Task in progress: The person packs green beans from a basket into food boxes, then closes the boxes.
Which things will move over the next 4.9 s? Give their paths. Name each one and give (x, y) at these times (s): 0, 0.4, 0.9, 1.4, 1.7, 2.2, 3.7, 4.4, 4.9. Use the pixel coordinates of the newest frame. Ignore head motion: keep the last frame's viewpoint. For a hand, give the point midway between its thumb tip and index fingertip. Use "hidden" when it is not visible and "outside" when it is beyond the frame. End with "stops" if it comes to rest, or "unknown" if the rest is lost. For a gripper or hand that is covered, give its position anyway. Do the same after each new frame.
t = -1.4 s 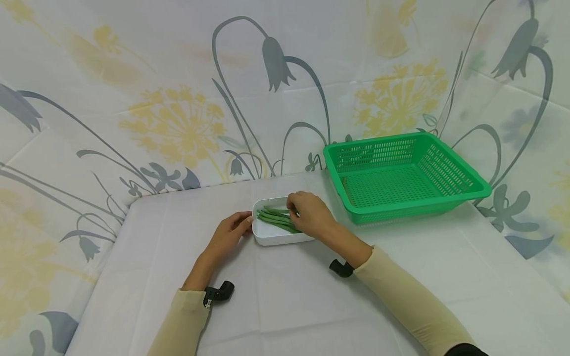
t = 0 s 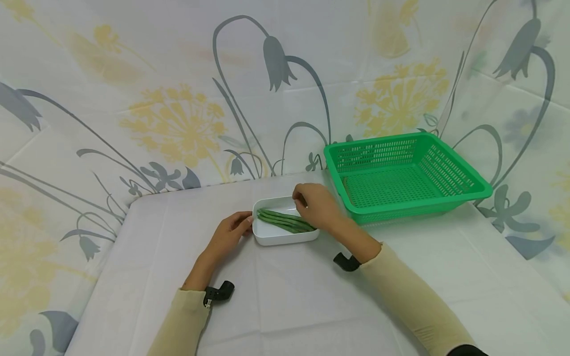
green bean: hidden hidden hidden hidden hidden hidden (351, 174) (333, 173) (309, 187)
right hand: (297, 201) (319, 179) (346, 174) (350, 192) (351, 195) (357, 201) (357, 178) (343, 178) (320, 192)

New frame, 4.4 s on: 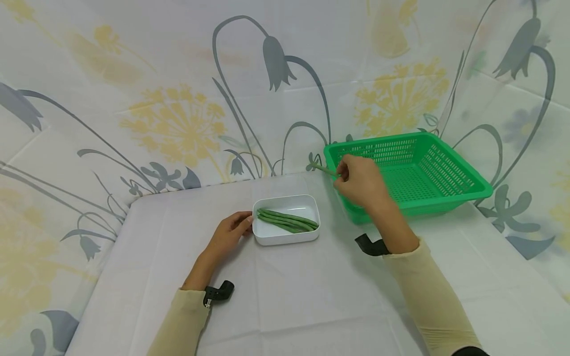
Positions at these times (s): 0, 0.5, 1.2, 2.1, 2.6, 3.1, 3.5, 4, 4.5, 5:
green bean: (332, 173) (309, 187) (293, 202) (287, 211) stops
left hand: (256, 216) (256, 216) (256, 216) (256, 215) (256, 215) (256, 215) (253, 211) (248, 195) (249, 187) (253, 189)
right hand: (343, 178) (320, 192) (302, 206) (296, 212) (297, 214) (300, 207) (302, 193) (309, 181) stops

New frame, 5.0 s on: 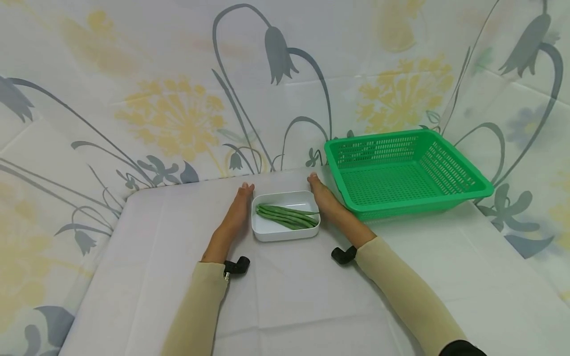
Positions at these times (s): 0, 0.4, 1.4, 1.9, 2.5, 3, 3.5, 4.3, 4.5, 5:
clear plastic lid: (281, 182) (281, 182) (278, 173) (276, 170) (277, 169) (276, 175) (278, 189) (281, 198) (281, 201) (284, 207)
left hand: (252, 185) (253, 186) (252, 184) (247, 182) (248, 182) (247, 182) (248, 185) (252, 197) (252, 199) (255, 202)
right hand: (313, 176) (315, 176) (311, 174) (310, 178) (309, 177) (310, 174) (311, 172) (313, 178) (314, 182) (316, 187)

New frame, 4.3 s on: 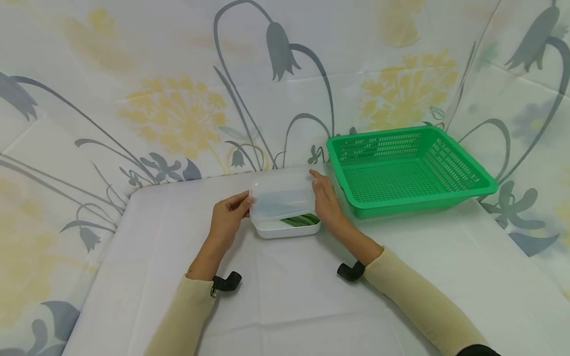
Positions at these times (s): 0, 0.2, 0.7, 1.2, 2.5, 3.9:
clear plastic lid: (282, 196) (282, 199) (285, 204) stops
left hand: (254, 195) (254, 197) (257, 200) (258, 203) (259, 201) (282, 205)
right hand: (315, 175) (315, 180) (318, 185) (318, 190) (316, 193) (294, 204)

